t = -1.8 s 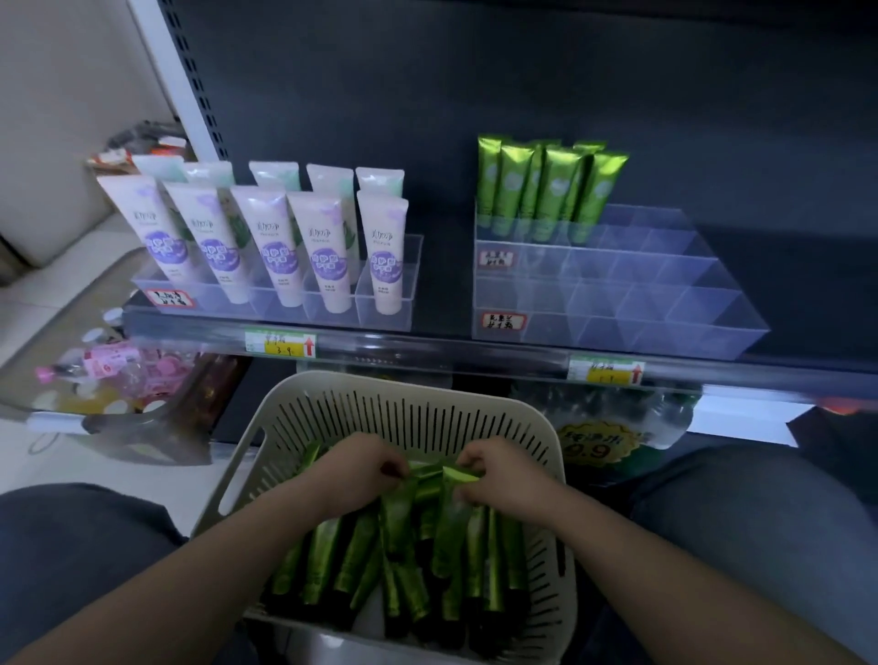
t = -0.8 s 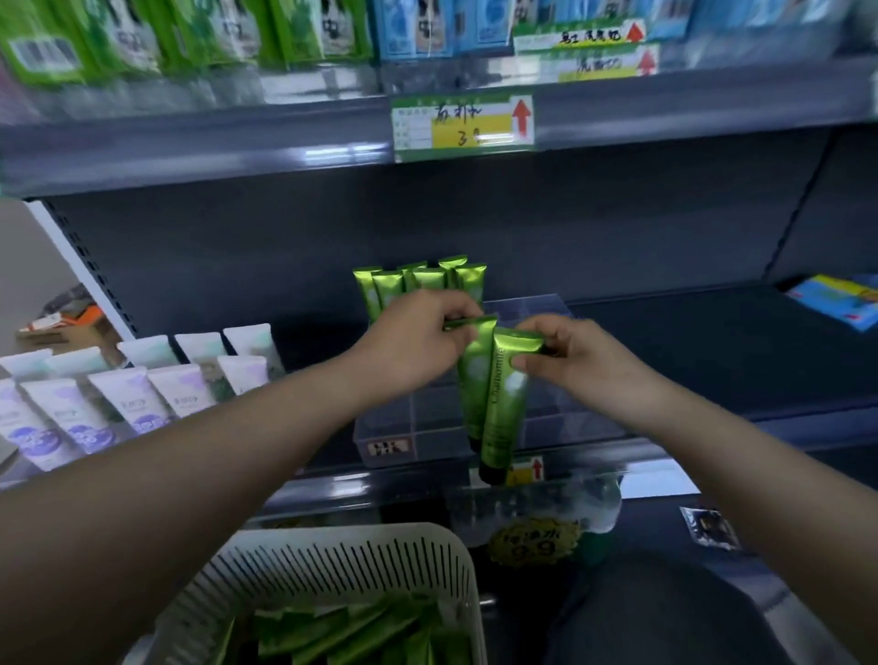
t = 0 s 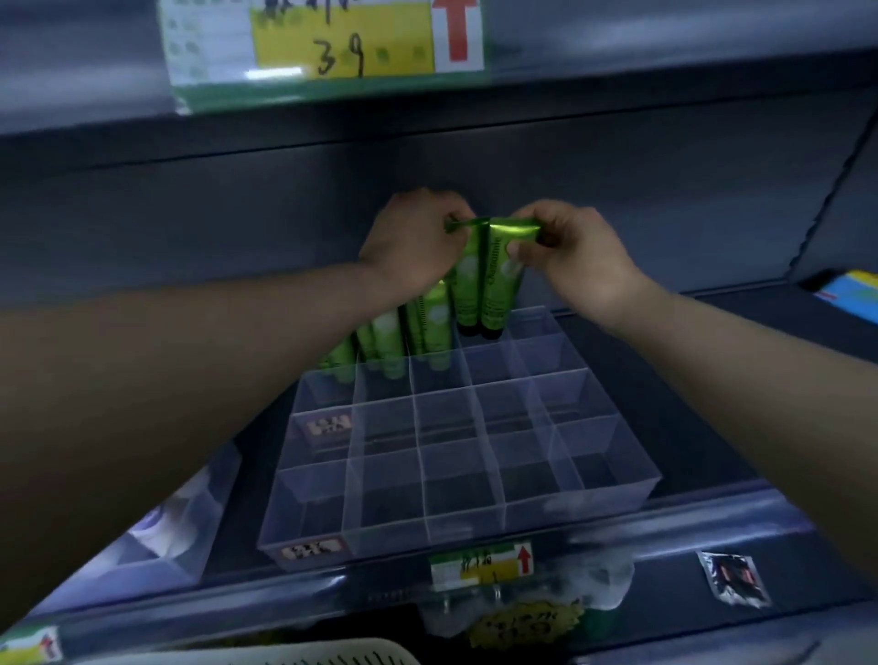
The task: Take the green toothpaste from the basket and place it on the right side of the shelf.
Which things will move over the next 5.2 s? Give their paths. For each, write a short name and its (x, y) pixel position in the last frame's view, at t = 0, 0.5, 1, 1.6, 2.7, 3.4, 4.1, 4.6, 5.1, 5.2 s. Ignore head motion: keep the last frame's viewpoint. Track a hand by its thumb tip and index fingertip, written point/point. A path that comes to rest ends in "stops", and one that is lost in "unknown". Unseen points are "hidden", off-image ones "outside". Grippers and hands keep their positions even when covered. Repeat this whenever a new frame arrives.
green toothpaste tube: (466, 278) (469, 307) stops
green toothpaste tube: (502, 277) (495, 303) (487, 311) stops
left hand: (464, 222)/(475, 218) (469, 263)/(475, 263) (457, 268)/(473, 256) (420, 348)/(438, 277) outside/(168, 622) outside outside outside outside outside
right hand: (510, 247)/(501, 239) (510, 269)/(493, 268) (502, 287)/(488, 265) (446, 360)/(450, 291) outside/(215, 634) outside outside outside outside outside

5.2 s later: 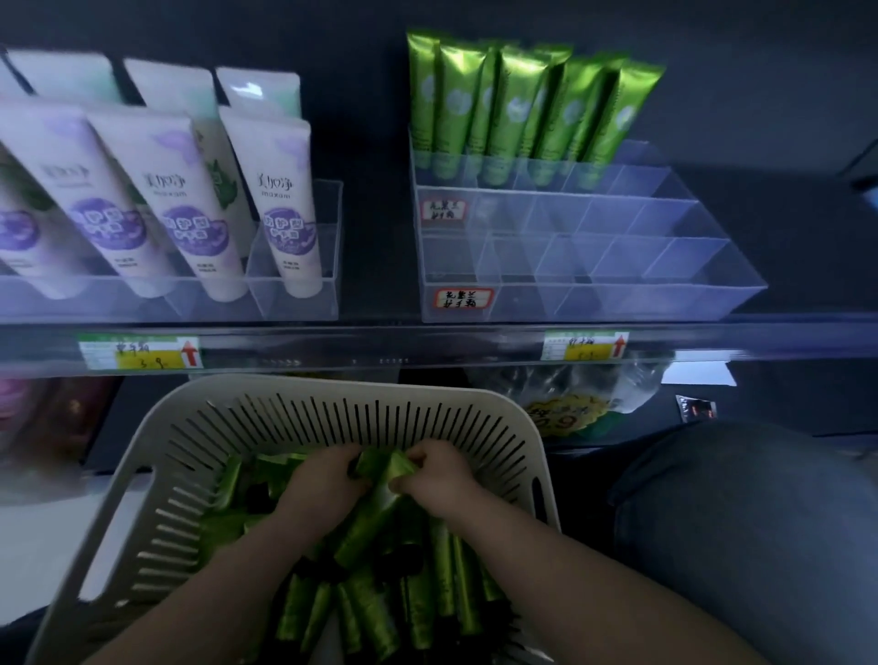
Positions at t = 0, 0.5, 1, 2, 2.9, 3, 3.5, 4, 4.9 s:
green toothpaste tube: (366, 469) (378, 494) (432, 471) (741, 132) (681, 70) (675, 74) (651, 108) (638, 122) (637, 110)
green toothpaste tube: (372, 513) (404, 517) (451, 469) (750, 202) (716, 93) (708, 92) (672, 123) (650, 139) (661, 124)
left hand: (369, 477)/(377, 466) (387, 486)/(395, 486) (441, 425)/(450, 412) (775, 76)/(777, 38) (711, 26)/(707, 5) (701, 31)/(699, 12) (667, 70)/(678, 62) (659, 78)/(669, 68) (658, 127)/(683, 31)
right hand: (388, 481)/(396, 461) (411, 499)/(412, 474) (468, 443)/(462, 415) (800, 129)/(823, 109) (750, 51)/(764, 32) (742, 53)/(755, 31) (715, 74)/(705, 68) (708, 89)/(679, 81) (667, 114)/(705, 44)

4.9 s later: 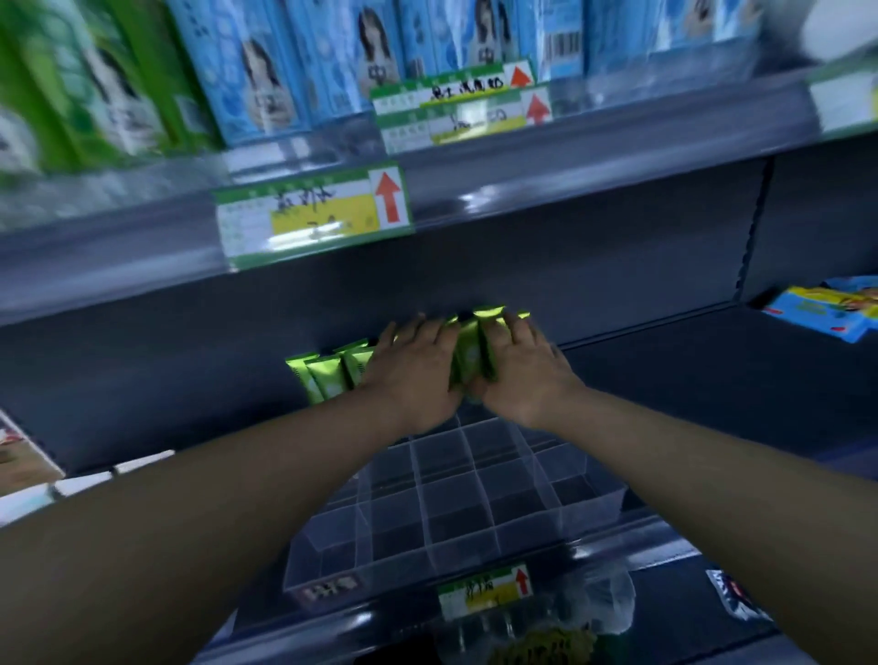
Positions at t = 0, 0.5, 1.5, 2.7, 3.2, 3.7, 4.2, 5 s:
left hand: (466, 381)/(459, 312) (394, 463)/(386, 377) outside outside outside outside outside outside
right hand: (464, 374)/(481, 313) (383, 456)/(406, 374) outside outside outside outside outside outside

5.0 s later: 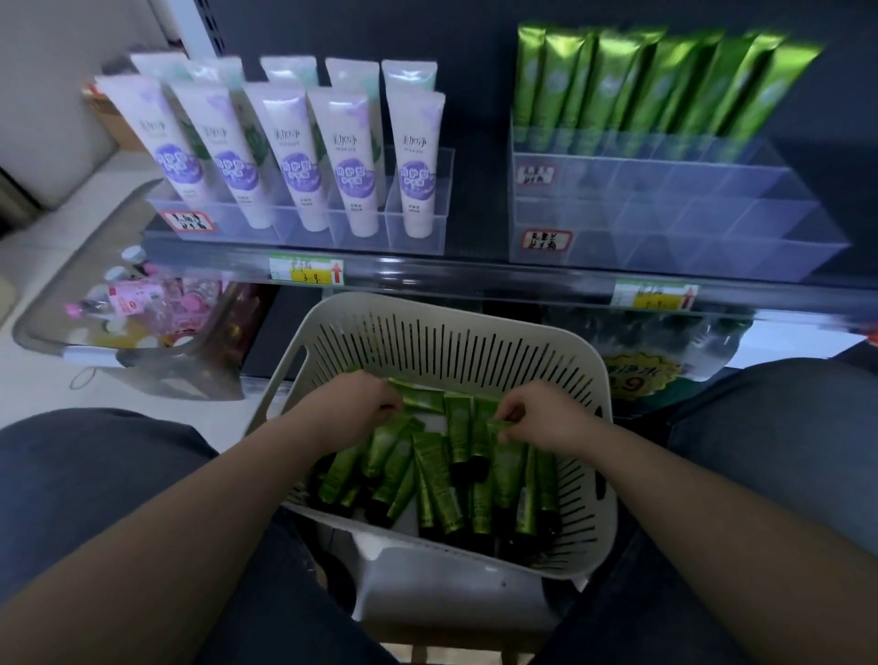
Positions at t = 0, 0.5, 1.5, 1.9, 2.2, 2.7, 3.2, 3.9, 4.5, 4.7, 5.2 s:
green toothpaste tube: (384, 444) (419, 437) (557, 238) (576, 139) (572, 78) (559, 58) (539, 101) (535, 103) (532, 97) stops
green toothpaste tube: (508, 468) (508, 425) (620, 245) (624, 158) (612, 102) (598, 57) (567, 100) (553, 114) (556, 106) stops
left hand: (394, 402)/(402, 404) (418, 389)/(428, 389) (558, 141)/(564, 160) (590, 14)/(600, 28) outside outside (547, 26)/(553, 40) (532, 52)/(555, 28) (543, 132)/(564, 32) (542, 145)/(553, 39) (503, 264)/(506, 147)
right hand: (493, 439)/(490, 426) (507, 396)/(511, 385) (612, 177)/(613, 172) (626, 81)/(626, 66) (623, 27)/(623, 11) outside (573, 50)/(568, 37) (566, 68)/(563, 37) (555, 115)/(573, 22) (541, 134)/(561, 35) (505, 262)/(522, 151)

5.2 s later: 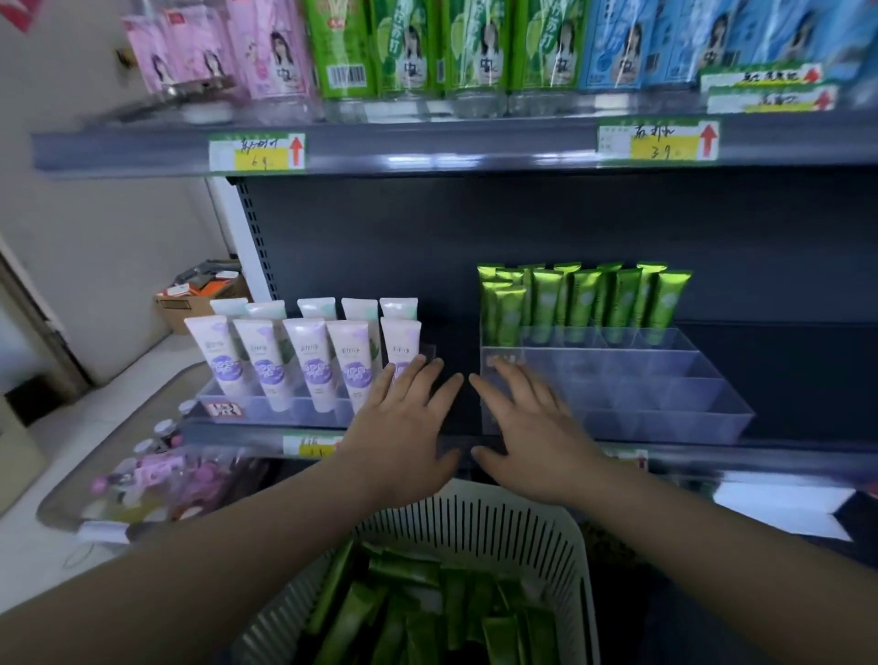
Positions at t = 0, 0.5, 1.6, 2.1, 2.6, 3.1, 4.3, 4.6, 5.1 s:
green toothpaste tube: (423, 640) (423, 640) (423, 640) (423, 640) (429, 664) outside (479, 510) (513, 443) (554, 355)
green toothpaste tube: (502, 642) (502, 642) (502, 642) (502, 642) outside outside (526, 523) (555, 466) (595, 364)
left hand: (464, 446)/(460, 361) (437, 550)/(431, 465) (404, 609)/(430, 580) (408, 630)/(443, 621) (424, 631)/(438, 622) (429, 636)/(425, 628) (469, 451)/(476, 449) (496, 380)/(502, 389) (544, 288)/(552, 288)
right hand: (466, 444)/(472, 363) (464, 557)/(463, 473) (493, 612)/(488, 614) (504, 639)/(502, 638) (493, 638)/(493, 626) (486, 641)/(483, 629) (514, 470)/(509, 464) (535, 410)/(534, 407) (576, 312)/(575, 308)

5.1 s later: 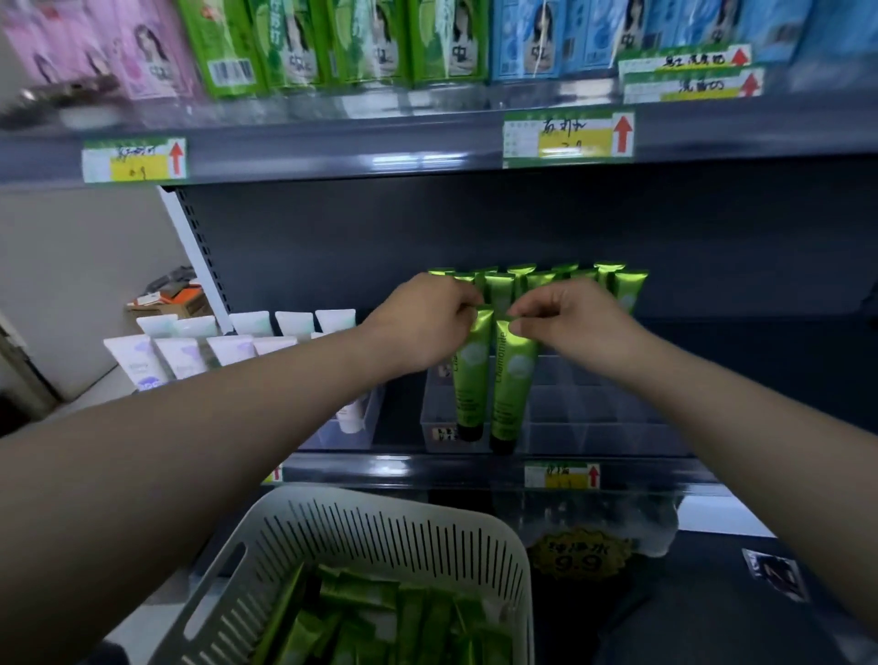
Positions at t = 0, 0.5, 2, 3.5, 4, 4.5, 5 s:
green toothpaste tube: (472, 374) (489, 302) (487, 319) (479, 321) (479, 321) (479, 321) hidden
green toothpaste tube: (512, 385) (526, 314) (505, 323) stops
left hand: (470, 299)/(483, 298) (483, 242)/(490, 244) (485, 279)/(491, 278) (411, 448)/(406, 360) (376, 553)/(368, 458) (367, 615)/(361, 530) (382, 625)/(384, 575)
right hand: (504, 324)/(501, 320) (524, 265)/(518, 263) (514, 297)/(498, 281) (411, 447)/(424, 361) (384, 574)/(394, 473) (402, 637)/(406, 541) (425, 630)/(424, 612)

